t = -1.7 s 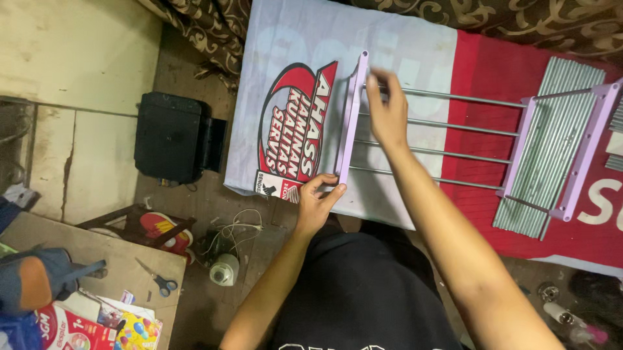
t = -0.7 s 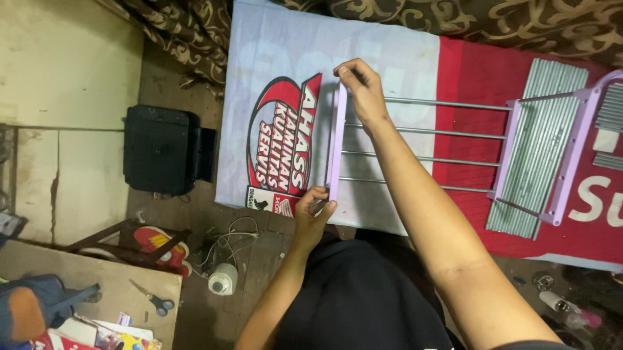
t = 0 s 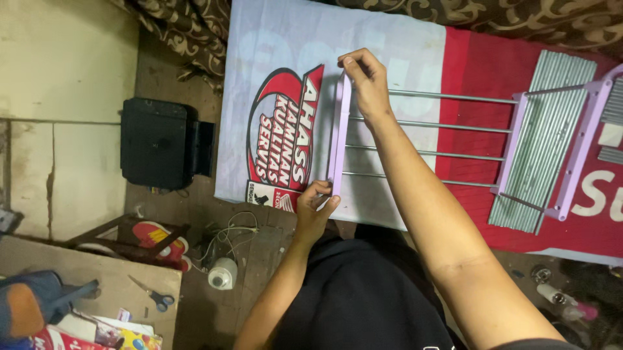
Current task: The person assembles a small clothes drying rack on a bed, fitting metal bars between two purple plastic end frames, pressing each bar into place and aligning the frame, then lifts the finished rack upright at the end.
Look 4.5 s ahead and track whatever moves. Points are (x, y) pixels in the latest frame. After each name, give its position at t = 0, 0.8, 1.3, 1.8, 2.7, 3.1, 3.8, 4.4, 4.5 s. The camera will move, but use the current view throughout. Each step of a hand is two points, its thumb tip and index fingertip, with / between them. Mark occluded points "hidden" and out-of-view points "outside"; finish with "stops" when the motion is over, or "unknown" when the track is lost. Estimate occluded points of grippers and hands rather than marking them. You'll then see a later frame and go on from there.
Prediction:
purple rack frame with metal bars: (443, 141) (421, 138) (419, 138) (419, 137) (424, 138) (423, 137) (417, 138) (422, 141) (422, 141)
left hand: (337, 198)/(331, 194) (315, 136)/(316, 124) (319, 125)/(319, 106) (322, 125)/(320, 106) (333, 107)/(322, 78) (335, 104)/(323, 74) (323, 57)/(327, 56) (287, 92)/(295, 88) (292, 141)/(304, 136)
right hand: (346, 61)/(341, 65) (567, 166)/(565, 162) (538, 173)/(520, 179) (536, 173)/(516, 184) (536, 154)/(569, 135) (538, 147)/(570, 131) (567, 90)/(542, 91) (593, 137)/(581, 125) (561, 178)/(549, 172)

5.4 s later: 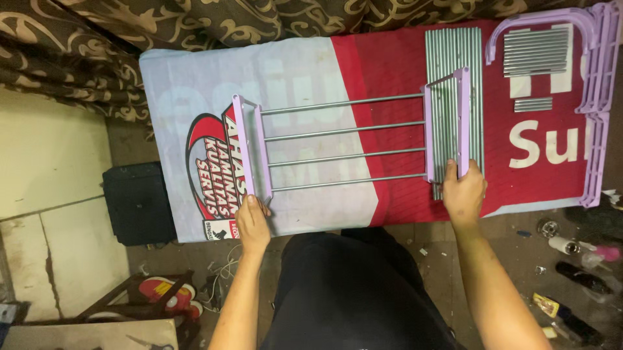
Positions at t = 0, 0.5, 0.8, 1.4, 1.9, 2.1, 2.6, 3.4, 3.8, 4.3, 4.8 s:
purple rack frame with metal bars: (349, 142) (348, 142) (347, 141) (345, 137) (354, 140) (343, 139) (347, 140) (348, 129) (347, 130) (345, 136) (341, 133)
left hand: (250, 196)/(262, 209) (249, 192)/(252, 189) (255, 188)/(252, 174) (243, 186)/(238, 174) (346, 183)/(333, 162) (350, 191)/(341, 168) (335, 183)/(340, 175) (333, 171)/(335, 168) (331, 173)/(335, 169) (331, 179)/(331, 177) (327, 181)/(331, 172)
right hand: (450, 162)/(454, 170) (451, 160)/(464, 158) (465, 158)/(464, 155) (448, 163)/(446, 156) (435, 169)/(462, 135) (431, 169)/(459, 134) (439, 168)/(466, 135) (460, 151)/(477, 124) (457, 152)/(472, 123) (452, 159)/(470, 132) (445, 162)/(467, 136)

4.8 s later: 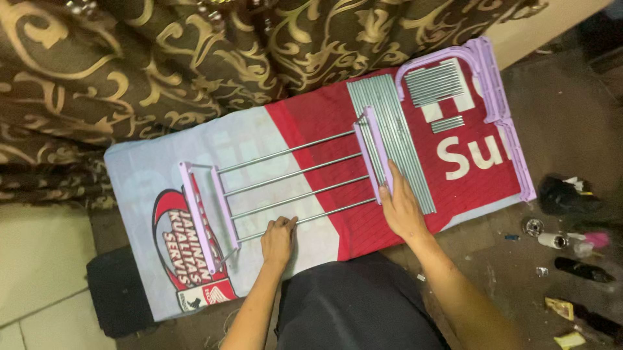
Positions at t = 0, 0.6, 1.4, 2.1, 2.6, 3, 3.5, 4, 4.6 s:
long silver metal bar: hidden (403, 141) (404, 142) (307, 161) (294, 178) (296, 172) (256, 197) (272, 166) (277, 149)
left hand: (294, 227)/(296, 218) (337, 214)/(335, 205) (342, 218)/(341, 211) (363, 182)/(367, 171) (196, 198)/(208, 188) (173, 209)/(183, 199) (287, 186)/(295, 181) (243, 175)/(249, 169) (246, 158)/(250, 153)
right hand: (384, 188)/(395, 162) (422, 175)/(425, 172) (419, 174)/(420, 171) (406, 187)/(403, 177) (416, 159)/(420, 149) (431, 127)/(420, 129) (392, 151)/(378, 152) (367, 131)/(357, 128) (364, 119)/(356, 113)

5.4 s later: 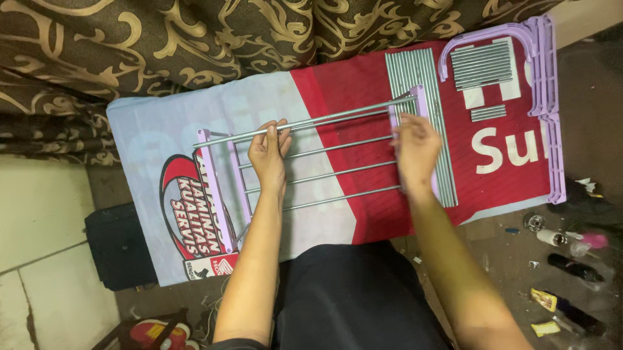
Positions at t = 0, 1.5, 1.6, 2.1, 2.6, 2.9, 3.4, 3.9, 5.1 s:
long silver metal bar: (304, 122) (307, 123) (307, 124) (308, 125) (307, 124) (307, 122) (310, 121) (321, 117) (328, 117)
left hand: (271, 128)/(276, 123) (273, 130)/(278, 126) (274, 131)/(279, 127) (274, 132)/(280, 128) (276, 128)/(280, 124) (278, 125)/(283, 123) (282, 124)/(287, 123) (213, 157)/(213, 156) (217, 134)/(226, 145)
right hand: (403, 123)/(400, 117) (424, 103)/(422, 89) (424, 103)/(422, 89) (425, 103)/(422, 89) (423, 103)/(422, 90) (424, 103)/(422, 92) (424, 105)/(423, 95) (429, 98)/(438, 81) (231, 139)/(227, 135)

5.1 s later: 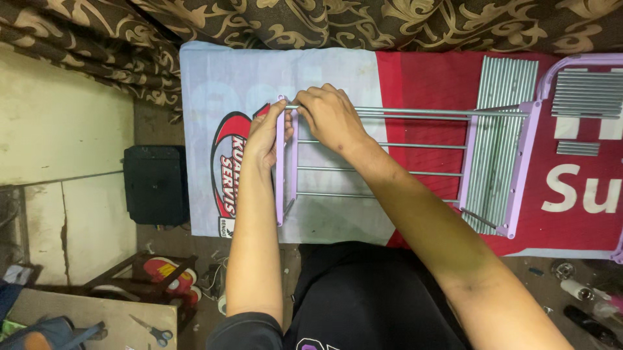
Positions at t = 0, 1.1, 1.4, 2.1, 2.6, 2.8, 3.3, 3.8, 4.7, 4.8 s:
long silver metal bar: hidden hidden hidden hidden hidden hidden (498, 146) (503, 144) (430, 166) (421, 170)
left hand: (282, 100)/(288, 114) (273, 100)/(288, 107) (273, 103)/(286, 107) (311, 144)/(296, 116) (431, 201)/(430, 163) (465, 218)/(468, 179) (482, 221)/(485, 185) (474, 209)/(470, 178) (387, 152)/(389, 142) (352, 154)/(355, 145)
right hand: (302, 110)/(298, 104) (298, 109)/(294, 103) (296, 111)/(291, 98) (527, 167)/(557, 153) (537, 189)/(553, 178) (515, 186)/(518, 181) (494, 182)/(499, 179) (503, 186)/(503, 180) (533, 209)/(542, 200) (529, 204)/(538, 193)

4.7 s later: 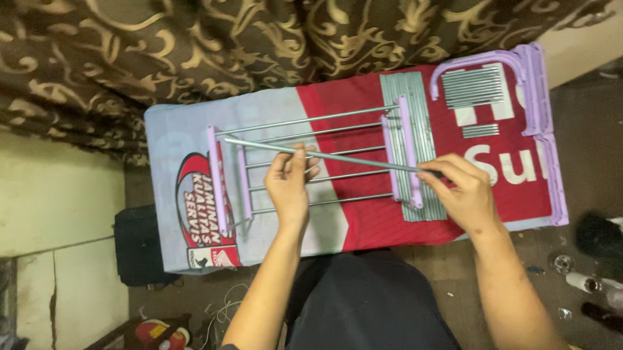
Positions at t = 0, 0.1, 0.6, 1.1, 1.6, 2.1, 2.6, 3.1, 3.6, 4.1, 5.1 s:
long silver metal bar: (333, 157) (326, 161) (306, 164) (302, 164) (302, 170) (293, 181) (293, 163) (305, 161) stops
left hand: (299, 153)/(302, 146) (271, 159)/(276, 154) (212, 179)/(220, 172) (236, 178)/(235, 168) (264, 178)/(262, 166) (289, 181)/(290, 174) (292, 163)/(294, 157) (307, 160)/(309, 156) stops
right hand: (420, 174)/(423, 164) (414, 170)/(416, 158) (418, 150)/(422, 141) (412, 148)/(409, 137) (407, 155)/(412, 144) (395, 160)/(396, 160) (417, 157)/(417, 151) (415, 146)/(417, 133) stops

